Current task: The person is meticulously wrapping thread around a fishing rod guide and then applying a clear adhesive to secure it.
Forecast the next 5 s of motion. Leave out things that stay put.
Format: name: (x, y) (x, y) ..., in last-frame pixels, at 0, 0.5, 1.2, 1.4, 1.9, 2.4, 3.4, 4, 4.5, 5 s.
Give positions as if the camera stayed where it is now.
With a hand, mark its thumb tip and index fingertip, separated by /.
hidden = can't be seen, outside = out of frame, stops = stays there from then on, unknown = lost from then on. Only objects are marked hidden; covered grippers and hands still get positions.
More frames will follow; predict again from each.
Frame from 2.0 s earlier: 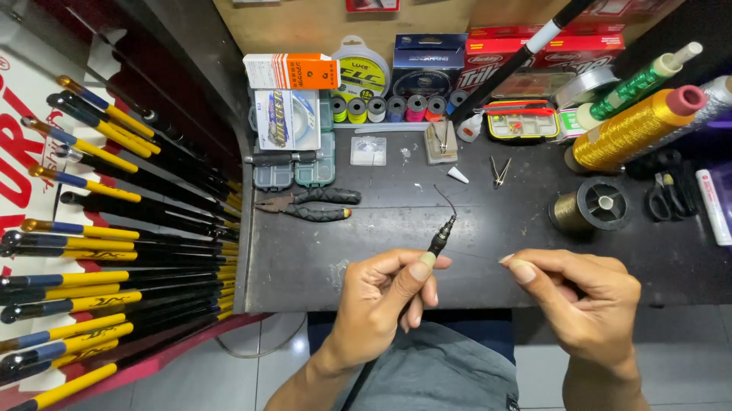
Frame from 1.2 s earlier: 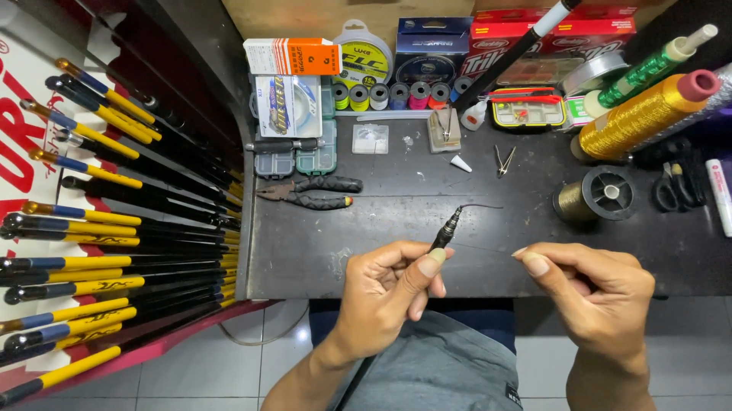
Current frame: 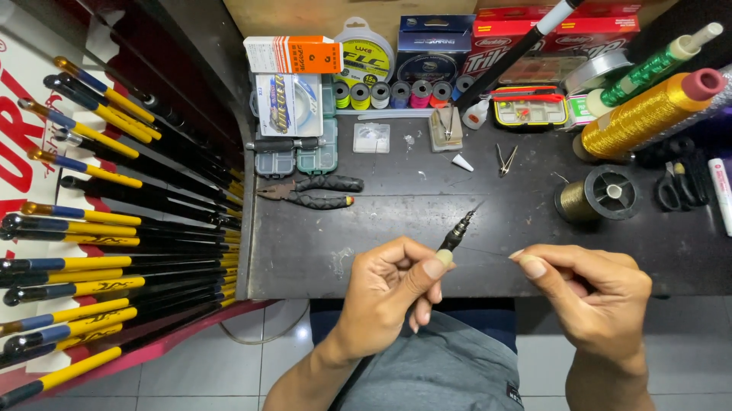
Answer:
black telescopic fishing rod: (450, 243) (451, 251) (443, 251) (453, 244) (458, 250) (452, 257) (450, 253) (458, 259) stops
left hand: (441, 264)/(446, 274) (456, 276)/(439, 275) (453, 276)/(429, 273) (443, 259)/(464, 273) (449, 267)/(464, 273) (459, 281)/(450, 273) (458, 279)/(452, 265) (462, 283)/(454, 247) (461, 276)/(458, 246) (451, 273)/(453, 253)
right hand: (526, 259)/(520, 257) (528, 261)/(521, 259) (533, 259)/(525, 257) (526, 260)/(518, 258) (521, 262)/(513, 263) (522, 261)/(514, 266) (529, 260)/(524, 260) (526, 262)/(518, 260) (525, 262)/(518, 263) (537, 245)/(535, 231)

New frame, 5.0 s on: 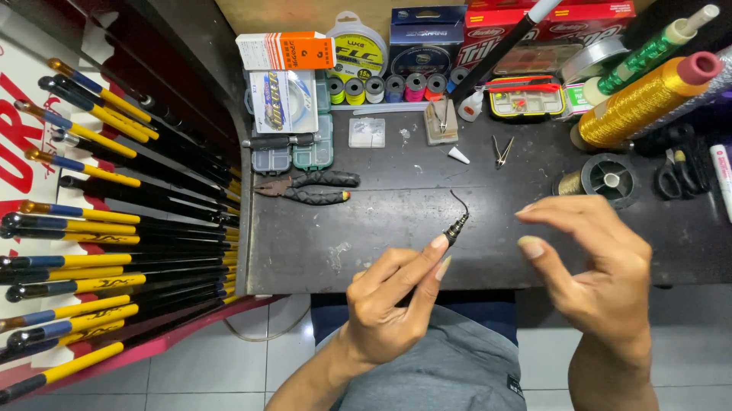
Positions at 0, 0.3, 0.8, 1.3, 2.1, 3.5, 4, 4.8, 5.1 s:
black telescopic fishing rod: (445, 245) (446, 249) (454, 237) (452, 239) (453, 244) (404, 222) (367, 214) (350, 212) (336, 210)
length of thin wrapping thread: (486, 240) (483, 234) (477, 222) (459, 192) (452, 191) (498, 237) (431, 258) (484, 220) (507, 204)
left hand: (440, 263)/(440, 243) (442, 267)/(442, 248) (445, 255)/(449, 238) (443, 256)/(446, 242) (442, 265)/(446, 248) (396, 244)/(399, 228) (366, 237)/(362, 222) (352, 234)/(343, 218) (341, 233)/(329, 216)
right hand: (525, 234)/(523, 220) (486, 247)/(482, 205) (487, 224)/(490, 229) (468, 194)/(470, 196) (458, 192)/(460, 195) (577, 251)/(566, 257) (517, 290)/(513, 282) unknown

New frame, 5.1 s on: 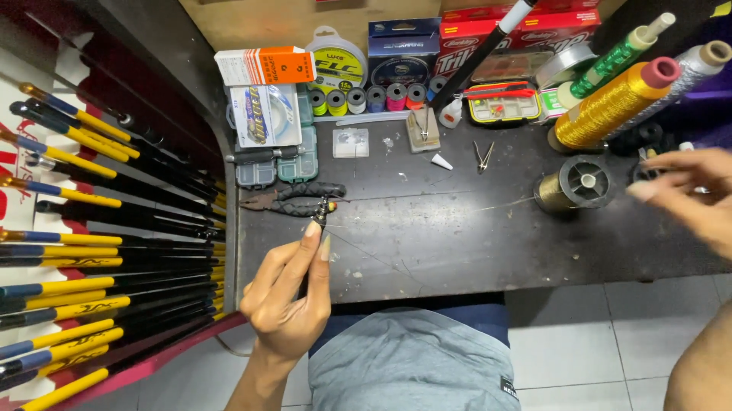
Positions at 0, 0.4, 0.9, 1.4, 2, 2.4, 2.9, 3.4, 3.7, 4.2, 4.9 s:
black telescopic fishing rod: (319, 223) (368, 229) (400, 236) (401, 237) (402, 233) (406, 225) (396, 214) (390, 215) (392, 218) (400, 223) (405, 226)
length of thin wrapping thread: (486, 209) (505, 199) (417, 238) (450, 253) (454, 261) (460, 242) (470, 234) (485, 233) stops
left hand: (325, 245)/(312, 230) (368, 251)/(363, 235) (396, 263)/(393, 242) (398, 262)/(394, 241) (402, 258)/(393, 237) (405, 250)/(398, 226) (398, 235)/(390, 209) (395, 234)/(386, 207) (395, 239)/(386, 207) (391, 241)/(393, 203) (403, 245)/(407, 246)
right hand: (611, 213)/(617, 173) (551, 222)/(549, 195) (452, 258)/(416, 242) (496, 261)/(488, 264) (501, 279)/(499, 272) (511, 254)/(505, 250) (523, 238)/(520, 239) (549, 241)/(550, 240) (548, 242)/(548, 242) (549, 245)/(551, 243) (543, 248)/(547, 243)

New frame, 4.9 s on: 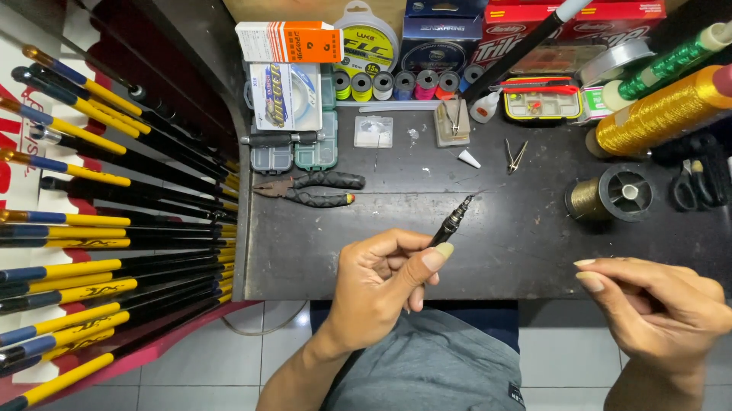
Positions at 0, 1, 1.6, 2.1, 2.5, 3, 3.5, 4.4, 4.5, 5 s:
black telescopic fishing rod: (441, 235) (444, 239) (451, 227) (449, 234) (445, 240) (448, 236) (456, 239) (458, 243) (458, 243) (461, 252)
length of thin wrapping thread: (520, 250) (517, 253) (517, 249) (493, 244) (479, 253) (457, 266) (466, 241) (478, 251) (477, 254) (488, 254)
left hand: (439, 257)/(441, 257) (446, 248)/(441, 225) (445, 248)/(444, 229) (440, 255)/(442, 239) (438, 261)/(439, 243) (440, 258)/(441, 239) (449, 261)/(449, 243) (448, 261)/(453, 246) (450, 263)/(453, 246) (458, 275)/(458, 251)
right hand: (586, 266)/(592, 262) (584, 271)/(590, 266) (579, 263)/(581, 262) (530, 260)/(525, 253) (508, 257)/(484, 219) (509, 313)/(457, 287) (490, 233)/(470, 228) (502, 254)/(508, 192) (507, 256)/(514, 190) (516, 258)/(523, 189)

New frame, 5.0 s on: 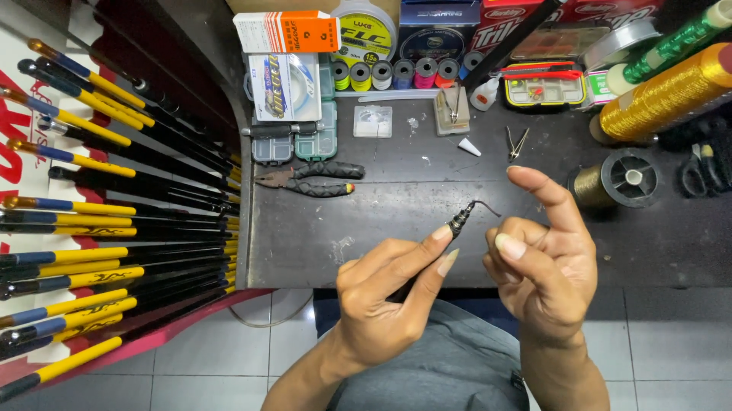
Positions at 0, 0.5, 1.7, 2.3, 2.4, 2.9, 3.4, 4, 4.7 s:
black telescopic fishing rod: (450, 234) (436, 237) (440, 248) (439, 244) (442, 239) (445, 247) (445, 242) (449, 231) (452, 257)
length of thin wrapping thread: (480, 237) (490, 239) (495, 242) (500, 241) (500, 241) (499, 243) (494, 238) (474, 214) (472, 206)
left hand: (448, 257)/(446, 233) (432, 260)/(417, 202) (448, 272)/(431, 268) (443, 266)/(431, 269) (437, 258)/(442, 274) (453, 270)/(448, 264) (451, 256)/(442, 231) (443, 247)/(443, 229) (451, 276)/(447, 252)
right hand: (507, 241)/(515, 173) (524, 239)/(534, 163) (526, 240)/(541, 161) (531, 238)/(544, 163) (531, 238)/(544, 164) (527, 241)/(539, 168) (522, 236)/(534, 168) (524, 221)/(513, 161) (589, 228)/(449, 167)

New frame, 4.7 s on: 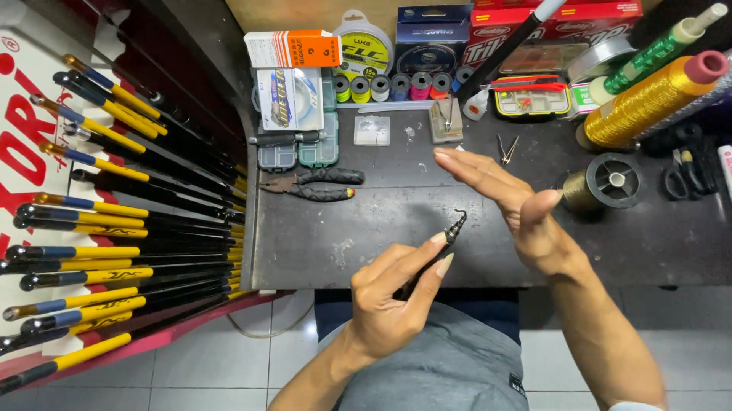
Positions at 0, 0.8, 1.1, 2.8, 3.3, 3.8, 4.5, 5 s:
black telescopic fishing rod: (444, 244) (437, 244) (431, 231) (380, 219) (401, 227) (425, 230) stops
length of thin wrapping thread: (463, 200) (460, 190) (476, 218) hidden hidden (440, 222) (442, 233) (453, 245)
left hand: (444, 263)/(439, 239) (438, 260)/(433, 235) (431, 247)/(428, 225) (385, 231)/(378, 208) (405, 241)/(400, 219) (424, 244)/(418, 221) stops
right hand: (560, 206)/(440, 163) (473, 164)/(461, 175) (527, 217)/(504, 221) unknown

